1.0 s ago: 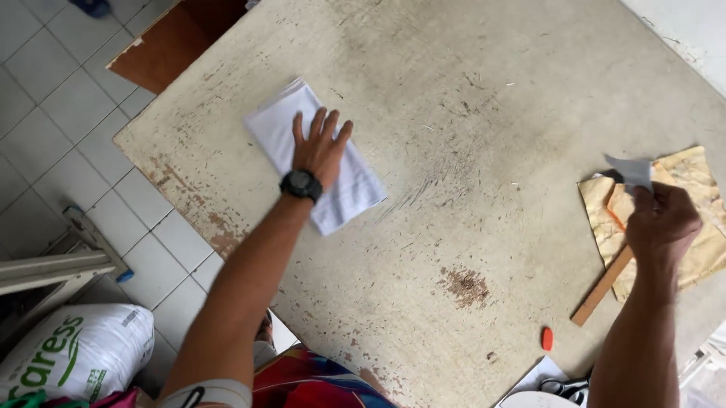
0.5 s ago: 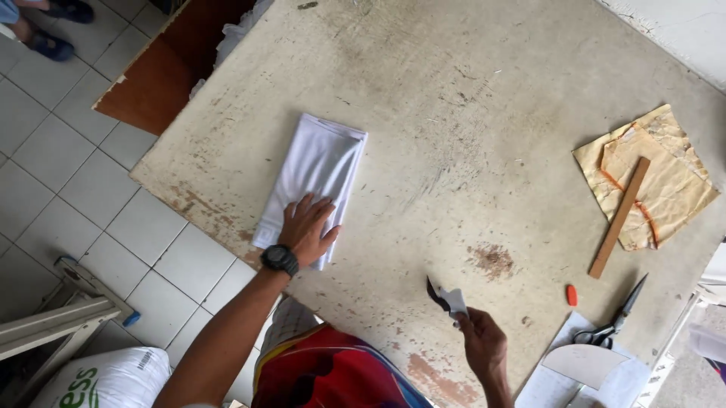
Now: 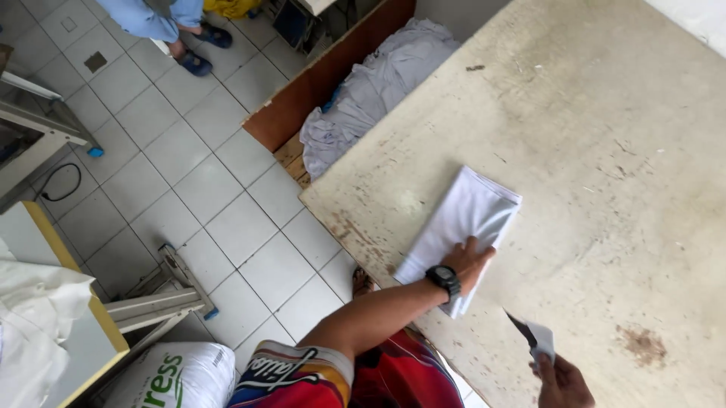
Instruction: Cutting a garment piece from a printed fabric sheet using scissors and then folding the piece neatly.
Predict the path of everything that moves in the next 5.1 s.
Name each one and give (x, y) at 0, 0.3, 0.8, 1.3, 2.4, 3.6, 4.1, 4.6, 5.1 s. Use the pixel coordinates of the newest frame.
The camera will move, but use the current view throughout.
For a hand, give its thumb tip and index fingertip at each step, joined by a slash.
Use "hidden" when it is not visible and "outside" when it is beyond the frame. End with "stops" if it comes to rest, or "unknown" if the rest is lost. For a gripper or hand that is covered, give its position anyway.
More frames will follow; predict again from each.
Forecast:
folded white fabric: (459, 236) (458, 234) (457, 239) (471, 237) (471, 242) (516, 306) (518, 303) (493, 289) (491, 294)
small black and white fabric piece: (534, 335) (540, 335) (515, 215) hidden hidden hidden hidden hidden hidden
left hand: (464, 268)/(491, 252) (456, 270)/(480, 241) (422, 247)/(430, 201) (469, 279)/(515, 250) (443, 258)/(426, 241) (484, 277)/(500, 253) (493, 279)/(509, 251) (442, 257)/(453, 236) (446, 244)/(453, 238)
right hand: (542, 353)/(549, 353) (543, 345)/(540, 346) (517, 232)/(519, 232) (471, 296)/(472, 292) (465, 293)/(477, 303) (541, 332)/(551, 324) (510, 343)/(516, 346) (538, 315)/(547, 305) (545, 287)/(542, 268)

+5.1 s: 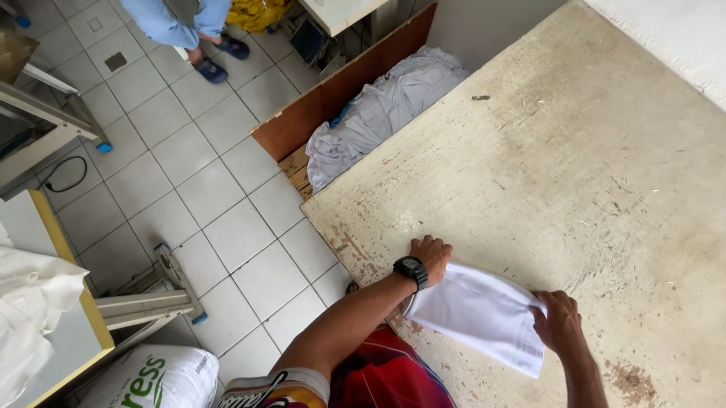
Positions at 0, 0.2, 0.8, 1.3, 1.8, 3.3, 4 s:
folded white fabric: (479, 315) (477, 315) (478, 313) (478, 308) (472, 329) (336, 341) outside
left hand: (437, 262)/(445, 256) (437, 264)/(445, 256) (444, 267)/(446, 256) (434, 262)/(445, 252) (427, 291)/(441, 292) (282, 357)/(290, 348) outside
right hand: (533, 311)/(531, 293) (526, 311)/(534, 299) (525, 309)/(532, 301) (531, 310)/(538, 308) (535, 352)/(536, 337) (377, 307)/(385, 307) outside/(3, 302)

